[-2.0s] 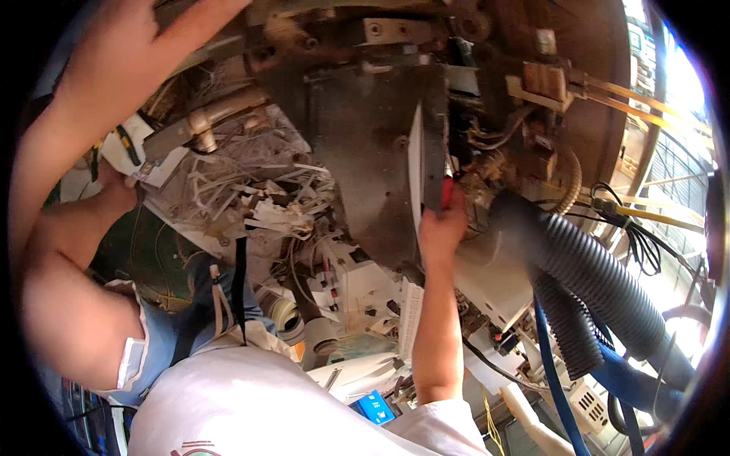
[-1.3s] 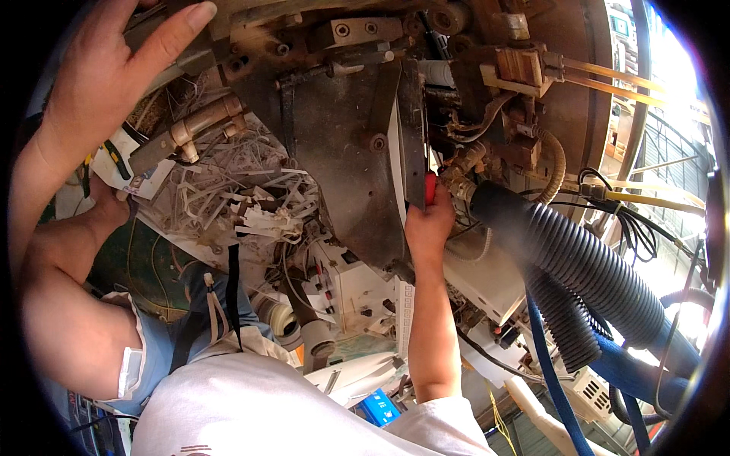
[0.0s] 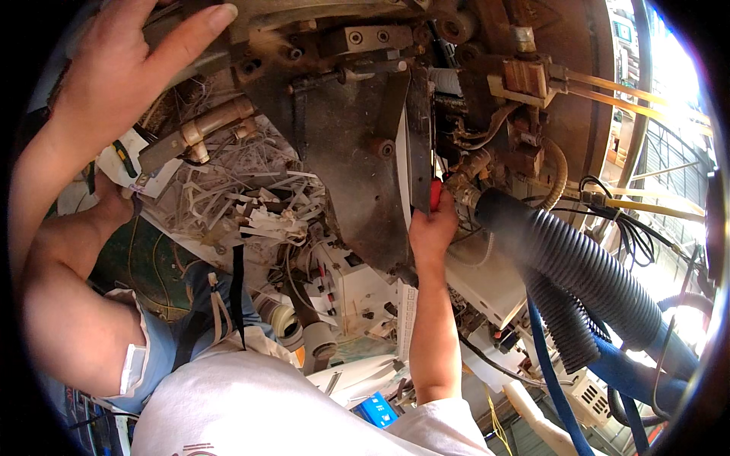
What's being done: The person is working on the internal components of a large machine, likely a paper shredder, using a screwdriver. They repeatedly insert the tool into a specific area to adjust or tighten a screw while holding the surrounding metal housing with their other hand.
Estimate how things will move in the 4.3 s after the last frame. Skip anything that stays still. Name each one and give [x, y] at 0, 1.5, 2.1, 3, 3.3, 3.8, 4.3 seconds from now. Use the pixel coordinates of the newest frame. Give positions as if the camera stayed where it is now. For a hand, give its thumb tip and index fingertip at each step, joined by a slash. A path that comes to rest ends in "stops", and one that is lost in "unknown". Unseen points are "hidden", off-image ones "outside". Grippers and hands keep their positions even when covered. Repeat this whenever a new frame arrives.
red-handled screwdriver: [436, 185] [305, 297] [288, 266] [275, 251] [272, 247] [290, 278] [323, 330]
right hand: [421, 201]/[427, 193] [299, 313]/[303, 304] [287, 280]/[296, 265] [275, 260]/[274, 242] [280, 258]/[278, 241] [297, 291]/[297, 274] [341, 337]/[317, 334]

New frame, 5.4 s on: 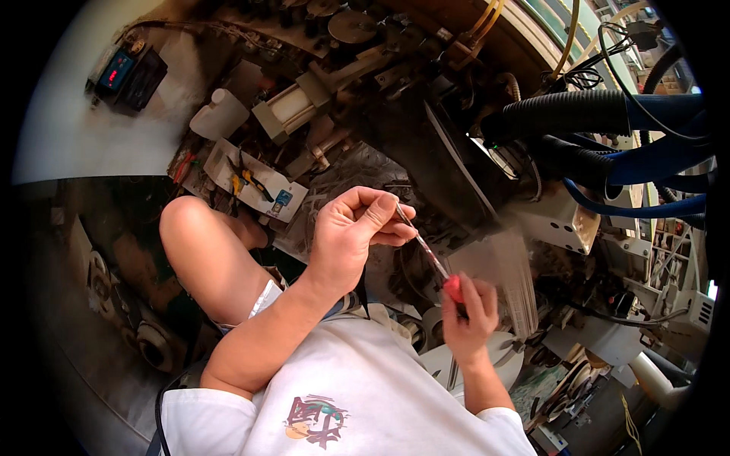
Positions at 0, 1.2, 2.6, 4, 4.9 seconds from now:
red-handled screwdriver: [449, 279] [482, 157] [473, 151] stops
left hand: [385, 195]/[394, 202] [366, 222]/[359, 216] [274, 81]/[268, 88] [270, 82]/[261, 91] [271, 83]/[263, 91]
right hand: [448, 291]/[461, 274] [479, 161]/[481, 159] [470, 155]/[475, 159] stops

